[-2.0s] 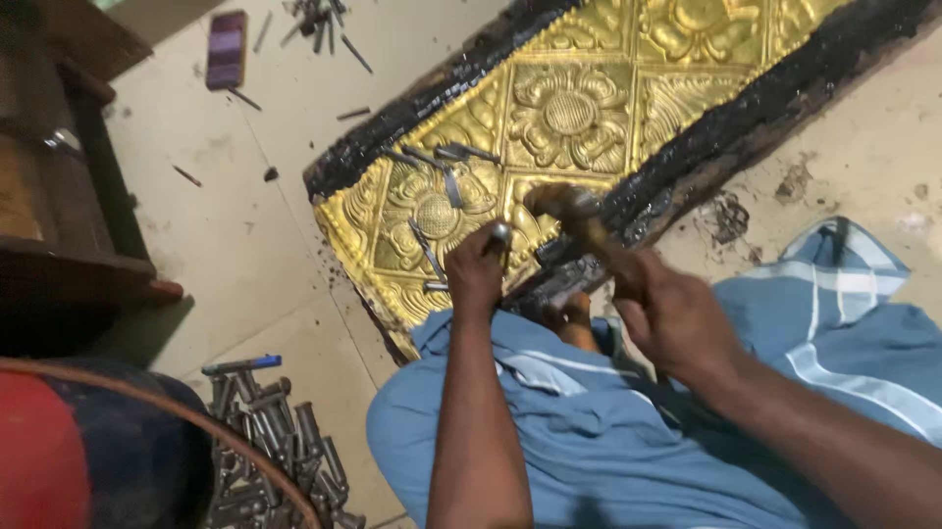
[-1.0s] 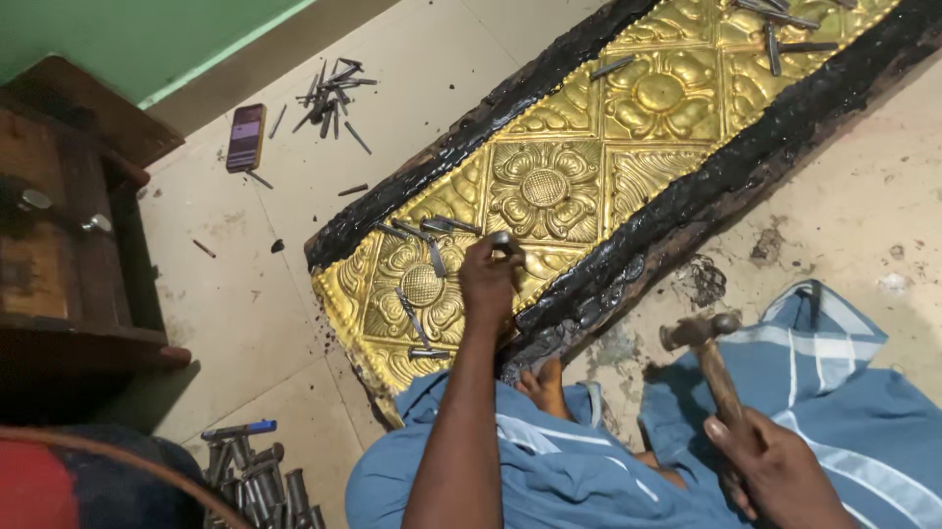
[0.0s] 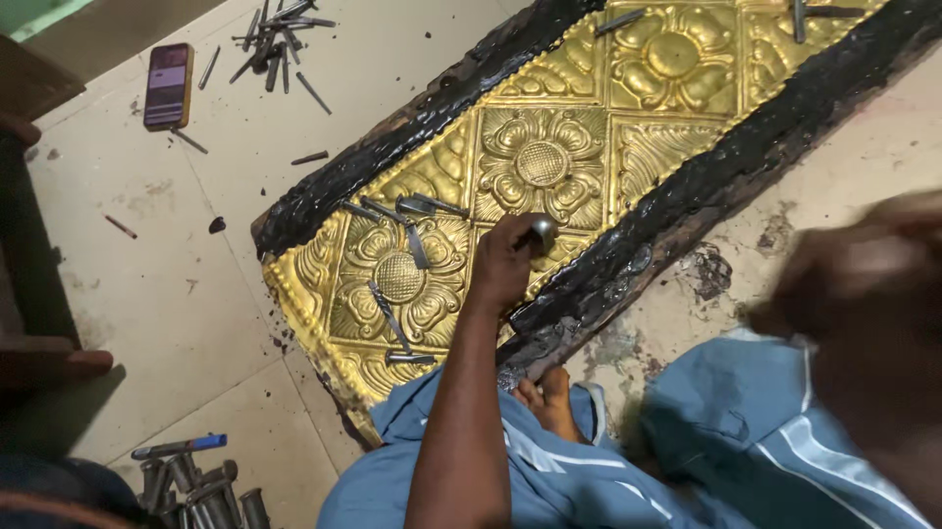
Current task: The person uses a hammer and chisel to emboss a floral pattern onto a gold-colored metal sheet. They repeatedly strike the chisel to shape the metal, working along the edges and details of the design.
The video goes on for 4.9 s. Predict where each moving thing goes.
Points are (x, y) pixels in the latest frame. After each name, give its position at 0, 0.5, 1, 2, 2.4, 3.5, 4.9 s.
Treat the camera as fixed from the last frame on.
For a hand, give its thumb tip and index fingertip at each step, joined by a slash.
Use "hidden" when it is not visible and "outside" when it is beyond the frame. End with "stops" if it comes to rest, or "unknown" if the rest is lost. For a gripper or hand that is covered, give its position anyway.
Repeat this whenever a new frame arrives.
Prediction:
wooden-handled ball-peen hammer: (839, 287) (843, 309) (644, 273) (664, 256) (638, 261) (891, 158) (834, 303)
thick steel chisel: (537, 235) (539, 242) (543, 249) (551, 255) (568, 240) (535, 227) (553, 263)
left hand: (532, 244)/(547, 220) (539, 250)/(545, 229) (543, 246)/(549, 233) (543, 248)/(556, 225) (555, 248)/(569, 224) (530, 234)/(532, 209) (549, 256)/(557, 241)
right hand: (689, 293)/(691, 267) (678, 321)/(681, 297) (675, 300)/(699, 317) (688, 330)/(701, 305) (667, 331)/(674, 310) (780, 256)/(788, 232) (705, 312)/(708, 300)

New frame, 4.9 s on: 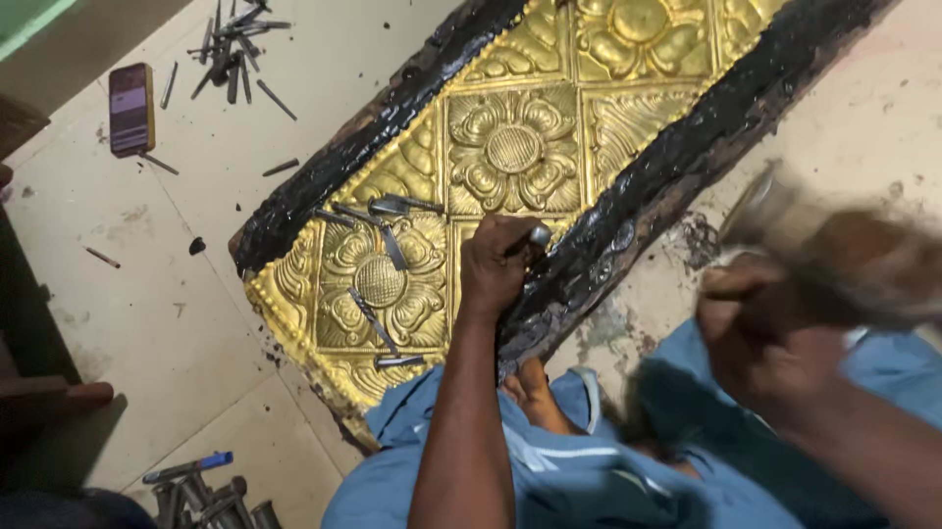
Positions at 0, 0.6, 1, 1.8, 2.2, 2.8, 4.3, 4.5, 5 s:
wooden-handled ball-peen hammer: (824, 257) (859, 240) (883, 170) (731, 107) (669, 191) (853, 246) hidden (726, 345) (751, 288)
thick steel chisel: (534, 240) (515, 203) (518, 209) (513, 185) (529, 203) (541, 207) (407, 200) (385, 214) (407, 379)
left hand: (529, 233)/(536, 216) (514, 218)/(517, 191) (514, 219)/(516, 195) (508, 208)/(509, 189) (518, 213)/(524, 187) (522, 218)/(539, 192) (414, 194)/(404, 180) (401, 209)/(391, 196) (423, 361)/(413, 337)
right hand: (689, 278)/(693, 265) (759, 270)/(771, 255) (697, 267)/(701, 243) (707, 250)/(717, 208) (669, 277)/(672, 233) (707, 280)/(726, 256) unknown

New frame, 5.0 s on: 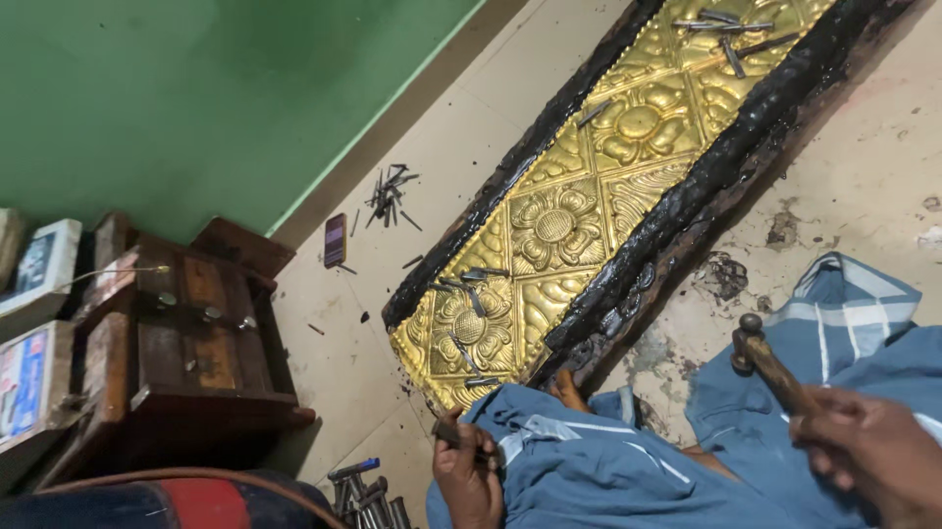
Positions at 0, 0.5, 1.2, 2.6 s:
wooden-handled ball-peen hammer: (771, 372) (862, 290) (817, 271) (819, 328)
thick steel chisel: (453, 436) (530, 386) hidden (493, 526)
strip of black pitch: hidden hidden (588, 295) (520, 489)
left hand: (465, 421)/(462, 405) (530, 391)/(525, 375) (566, 345)/(546, 337) (529, 522)/(523, 519)
right hand: (802, 401)/(799, 391) (825, 324)/(849, 295) (804, 322)/(821, 288) (708, 428)/(705, 402)

